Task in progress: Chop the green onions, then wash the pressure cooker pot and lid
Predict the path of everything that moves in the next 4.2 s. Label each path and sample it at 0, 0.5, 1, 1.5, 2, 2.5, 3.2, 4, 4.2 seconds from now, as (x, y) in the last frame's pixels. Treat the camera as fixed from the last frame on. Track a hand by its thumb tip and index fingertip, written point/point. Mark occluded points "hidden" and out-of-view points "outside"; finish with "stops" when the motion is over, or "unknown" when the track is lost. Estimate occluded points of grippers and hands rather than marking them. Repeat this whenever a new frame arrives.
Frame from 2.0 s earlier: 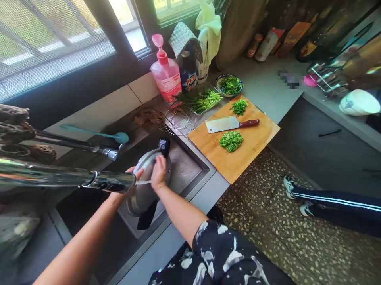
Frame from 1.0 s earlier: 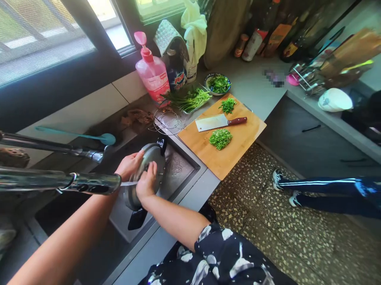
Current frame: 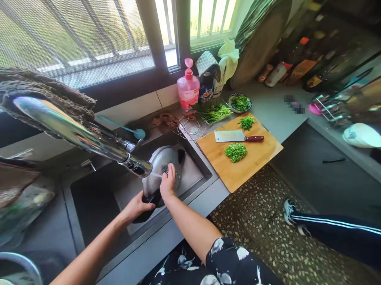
metal pressure cooker lid with black handles: (161, 173) (158, 185) (156, 179) (159, 177) (163, 177) (165, 174) (163, 173) (162, 177) (163, 176)
steel wool scrubber: (166, 169) (161, 161) (161, 158) hidden hidden hidden hidden hidden hidden
left hand: (154, 203)/(154, 193) (141, 193)/(145, 184) (131, 175)/(134, 172) (136, 176)/(140, 171) (141, 173)/(143, 170) (140, 176)/(140, 167) (140, 167)/(141, 165) (139, 179)/(142, 171) (141, 179)/(143, 170)
right hand: (165, 175)/(167, 165) (164, 162)/(160, 154) (162, 160)/(156, 155) (149, 166)/(143, 166) (156, 166)/(154, 167) (155, 168)/(153, 169) (157, 171)/(157, 172) (160, 169)/(160, 166) (167, 165)/(168, 167)

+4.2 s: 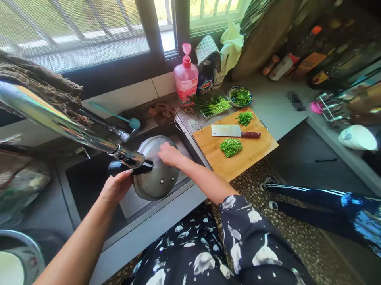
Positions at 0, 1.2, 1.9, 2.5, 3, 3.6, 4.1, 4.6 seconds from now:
metal pressure cooker lid with black handles: (156, 167) (155, 167) (153, 167) (156, 164) (157, 166) (154, 169) (151, 172) (148, 172)
steel wool scrubber: hidden hidden hidden hidden (155, 164) (157, 177) (150, 180) (153, 175)
left hand: (133, 170)/(135, 160) (130, 167)/(132, 162) (131, 168)/(131, 164) (134, 163)/(133, 161) (135, 160)/(134, 159) (135, 167)/(134, 163) (132, 168)/(130, 165) (130, 169)/(127, 164)
right hand: (161, 156)/(162, 158) (151, 164)/(149, 162) (151, 163)/(149, 163) (154, 160)/(151, 161) (154, 162)/(152, 162) (154, 168)/(151, 169) (151, 169)/(149, 169) (148, 176)/(150, 168)

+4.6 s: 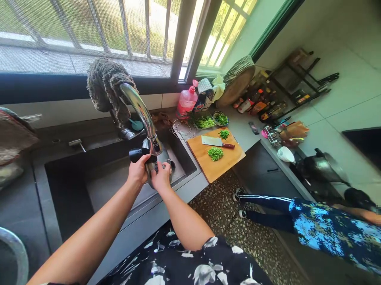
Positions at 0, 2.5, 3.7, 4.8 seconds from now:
steel wool scrubber: (158, 168) (163, 173) (170, 165) (160, 150)
left hand: (151, 155)/(146, 152) (150, 150)/(148, 148) (146, 163)/(138, 156) (138, 163)/(130, 156)
right hand: (154, 168)/(156, 162) (156, 167)/(154, 168) (169, 159)/(167, 159) (160, 154)/(159, 150)

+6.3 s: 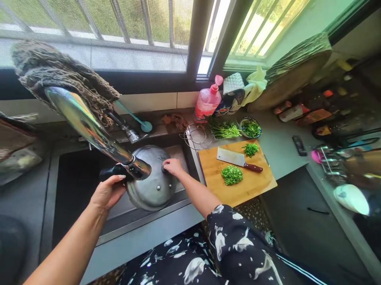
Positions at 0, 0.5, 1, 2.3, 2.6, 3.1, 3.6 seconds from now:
metal pressure cooker lid with black handles: (151, 177) (150, 177) (150, 176) (153, 175) (154, 175) (156, 173) (158, 172)
steel wool scrubber: (165, 169) (169, 177) (167, 174) (157, 154) hidden hidden hidden
left hand: (125, 175)/(124, 164) (124, 176)/(122, 163) (127, 177)/(128, 164) (130, 176)/(132, 166) (132, 177)/(134, 170) (133, 181)/(131, 175) unknown
right hand: (164, 167)/(161, 167) (164, 166)/(164, 167) (164, 169)/(164, 169) (157, 156)/(151, 152) (152, 154)/(147, 150) (166, 146)/(163, 147) (149, 161)/(144, 156)

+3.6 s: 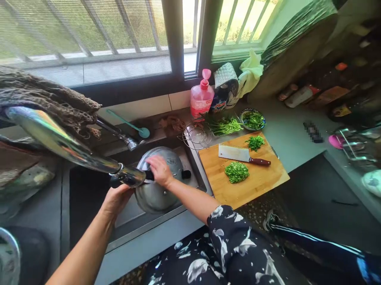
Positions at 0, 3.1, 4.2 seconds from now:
metal pressure cooker lid with black handles: (159, 179) (147, 186) (136, 198)
right hand: (149, 169)/(144, 164) (154, 171)/(151, 167) (142, 179)/(140, 175)

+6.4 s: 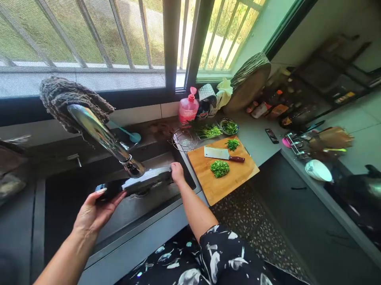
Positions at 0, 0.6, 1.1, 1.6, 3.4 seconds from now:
metal pressure cooker lid with black handles: (149, 180) (149, 172) (142, 174) (140, 178) (141, 177)
steel wool scrubber: hidden hidden (145, 189) (164, 191) (127, 190)
left hand: (107, 192)/(106, 184) (120, 188)/(114, 175) (136, 195)/(125, 185) (134, 201)/(130, 197) (118, 191)/(124, 184)
right hand: (171, 165)/(168, 166) (159, 168)/(159, 168) (143, 188)/(143, 187) (160, 181)/(165, 182) (122, 189)/(125, 190)

